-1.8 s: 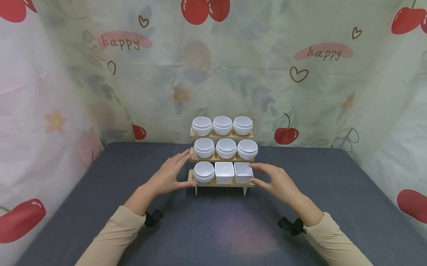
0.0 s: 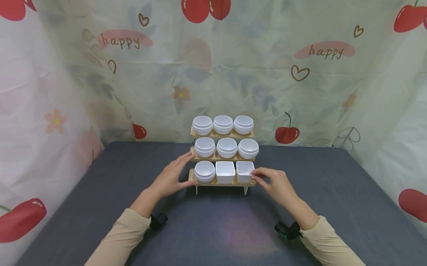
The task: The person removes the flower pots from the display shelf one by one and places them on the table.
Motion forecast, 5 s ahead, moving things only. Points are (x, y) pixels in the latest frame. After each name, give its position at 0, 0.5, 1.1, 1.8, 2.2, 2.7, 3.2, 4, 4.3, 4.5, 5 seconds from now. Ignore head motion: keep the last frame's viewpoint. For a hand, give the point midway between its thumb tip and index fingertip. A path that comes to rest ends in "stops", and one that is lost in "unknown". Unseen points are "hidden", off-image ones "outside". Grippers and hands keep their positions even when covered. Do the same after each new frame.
white square flower pot: (245, 171) (247, 171) (247, 173) (246, 178) (244, 182) (240, 186) (233, 191) (222, 195) (217, 197) (214, 198) (207, 200)
right hand: (250, 176) (252, 177) (253, 179) (252, 184) (250, 187) (247, 191) (241, 196) (229, 200) (224, 202) (221, 203) (214, 204)

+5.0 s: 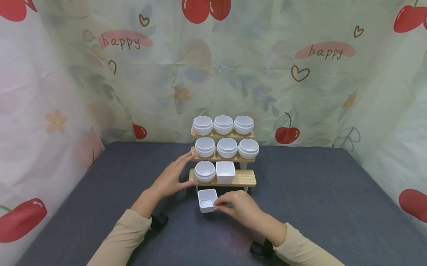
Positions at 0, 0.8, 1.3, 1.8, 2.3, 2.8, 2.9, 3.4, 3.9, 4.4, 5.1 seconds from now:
white square flower pot: (207, 200) (198, 202) (195, 202) stops
right hand: (215, 204) (205, 204) (202, 205) (198, 203) (198, 203) (197, 205) (197, 205) (200, 202) (212, 192) (225, 181) (229, 174)

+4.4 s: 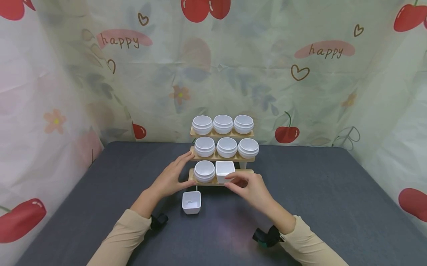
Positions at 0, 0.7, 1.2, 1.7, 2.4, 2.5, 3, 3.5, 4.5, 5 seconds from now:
white square flower pot: (225, 171) (225, 172) (225, 172) (225, 171) (226, 172) (226, 172) (227, 173) (226, 176) (224, 184) (222, 188)
right hand: (225, 180) (229, 173) (229, 174) (230, 175) (231, 175) (231, 175) (232, 176) (231, 180) (229, 188) (228, 192)

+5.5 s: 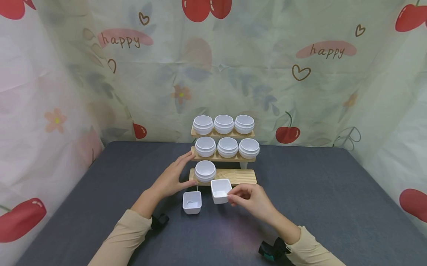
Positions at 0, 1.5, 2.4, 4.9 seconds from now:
white square flower pot: (221, 191) (216, 199) (213, 200) (213, 201)
right hand: (227, 195) (222, 204) (220, 205) (222, 184)

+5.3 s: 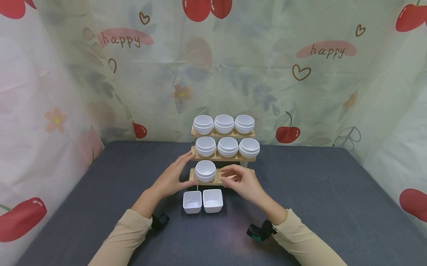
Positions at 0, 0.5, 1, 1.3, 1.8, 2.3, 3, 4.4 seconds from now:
white round flower pot: (206, 171) (206, 171) (205, 171) (205, 171) (206, 172) (207, 171) (212, 171) (222, 173)
right hand: (220, 174) (214, 171) (211, 170) (211, 170) (211, 171) (212, 171) (217, 171) (227, 174)

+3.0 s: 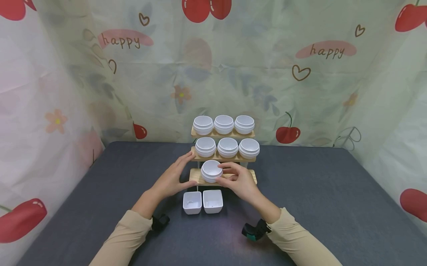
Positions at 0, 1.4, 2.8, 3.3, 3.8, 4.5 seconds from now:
white round flower pot: (211, 171) (222, 173) (230, 177) (232, 180) (234, 184) (235, 189)
right hand: (217, 172) (227, 174) (235, 177) (238, 180) (239, 184) (241, 189)

